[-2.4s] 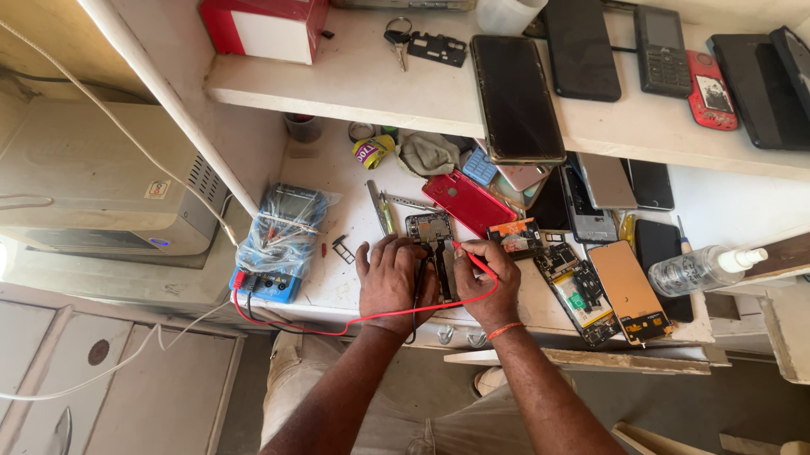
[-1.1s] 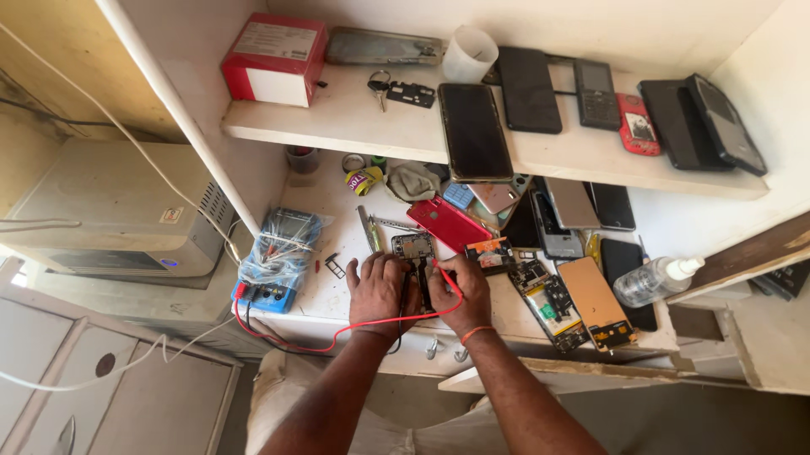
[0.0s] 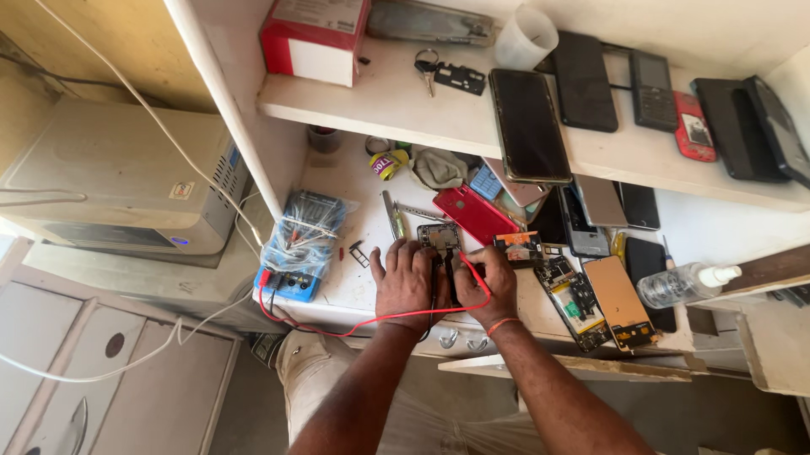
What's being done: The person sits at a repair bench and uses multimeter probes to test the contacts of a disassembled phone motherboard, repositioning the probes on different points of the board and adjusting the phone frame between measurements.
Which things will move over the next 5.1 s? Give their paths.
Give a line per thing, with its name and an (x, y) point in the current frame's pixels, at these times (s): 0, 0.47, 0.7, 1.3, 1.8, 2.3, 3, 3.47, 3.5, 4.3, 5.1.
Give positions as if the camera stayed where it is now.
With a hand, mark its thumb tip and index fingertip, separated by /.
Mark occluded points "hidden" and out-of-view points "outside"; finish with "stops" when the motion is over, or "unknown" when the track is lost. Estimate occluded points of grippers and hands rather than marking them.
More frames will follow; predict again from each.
red multimeter probe: (475, 273) (469, 276) (467, 275) (479, 276) (477, 282) (475, 282) (473, 281) (466, 266) (461, 265) (447, 255) (449, 255)
black multimeter probe: (434, 282) (426, 279) (426, 279) (429, 283) (431, 285) (431, 284) (430, 286) (428, 289) (429, 289) (433, 299) (434, 299)
left hand: (441, 275)/(430, 252) (435, 274)/(419, 248) (435, 273)/(419, 246) (437, 277)/(423, 252) (439, 279)/(426, 258) (437, 279)/(424, 259) (437, 279)/(424, 259) (437, 283)/(421, 259) (438, 285)/(421, 259) (442, 294)/(424, 256) (438, 297)/(425, 262)
right hand: (465, 266)/(471, 259) (459, 267)/(466, 261) (458, 266)/(465, 260) (470, 266)/(476, 255) (468, 269)/(468, 259) (465, 270)/(466, 258) (463, 271)/(463, 258) (456, 258)/(463, 249) (453, 256)/(460, 248) (432, 250)/(435, 245) (435, 248)/(439, 247)

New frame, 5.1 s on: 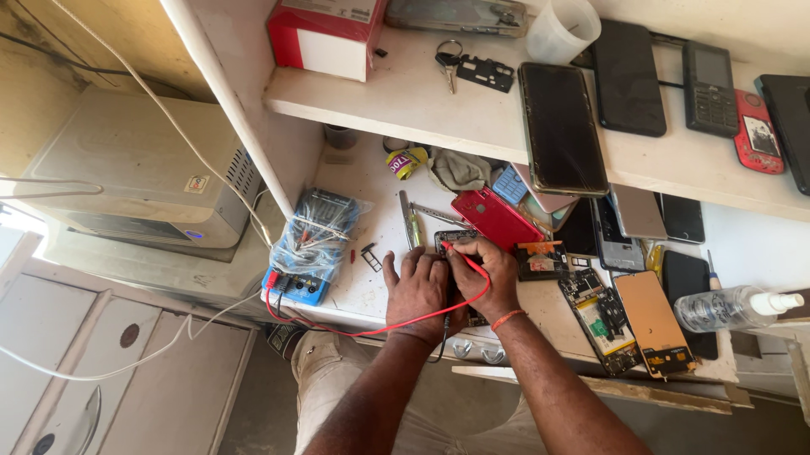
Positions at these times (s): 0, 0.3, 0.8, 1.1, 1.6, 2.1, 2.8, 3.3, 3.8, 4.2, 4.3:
red multimeter probe: (467, 259) (467, 260) (469, 259) (468, 261) (467, 254) (468, 256) (445, 262) (444, 270) stops
silver metal blade knife: (439, 214) (439, 214) (439, 214) (439, 214) (439, 214) (439, 214) (439, 214) (437, 214) (497, 201) (486, 240) (484, 241)
left hand: (454, 302)/(442, 265) (453, 304)/(442, 267) (451, 301)/(443, 265) (453, 299)/(442, 265) (458, 300)/(443, 264) (459, 298)/(444, 262) (460, 291)/(453, 262) (463, 295)/(456, 264) stops
right hand: (453, 251)/(457, 249) (451, 252)/(454, 250) (453, 252)/(457, 249) (452, 254)/(456, 250) (450, 248)/(455, 245) (450, 250)/(454, 246) (487, 243)/(476, 227) (441, 224)/(444, 214) (486, 203)/(484, 203) (467, 239)/(468, 232) (466, 239)/(467, 233)

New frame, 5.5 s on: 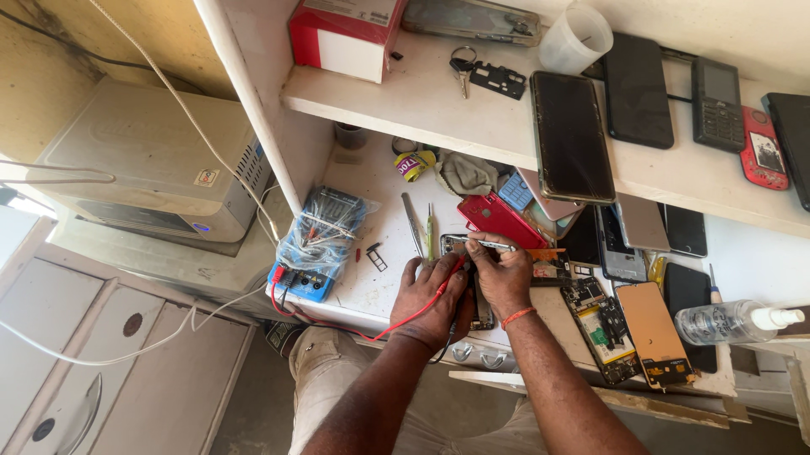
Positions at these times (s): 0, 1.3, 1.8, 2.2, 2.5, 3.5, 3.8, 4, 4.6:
silver metal blade knife: (489, 244) (489, 244) (489, 244) (489, 244) (491, 243) (485, 241) (489, 234) (492, 233) (456, 215)
right hand: (469, 244)/(469, 236) (470, 243)/(470, 235) (470, 244)/(472, 235) (471, 244)/(472, 235) (474, 244)/(474, 235) (467, 245)/(467, 237) (469, 236)/(470, 229) (477, 233)/(477, 229) (456, 221)/(460, 205)

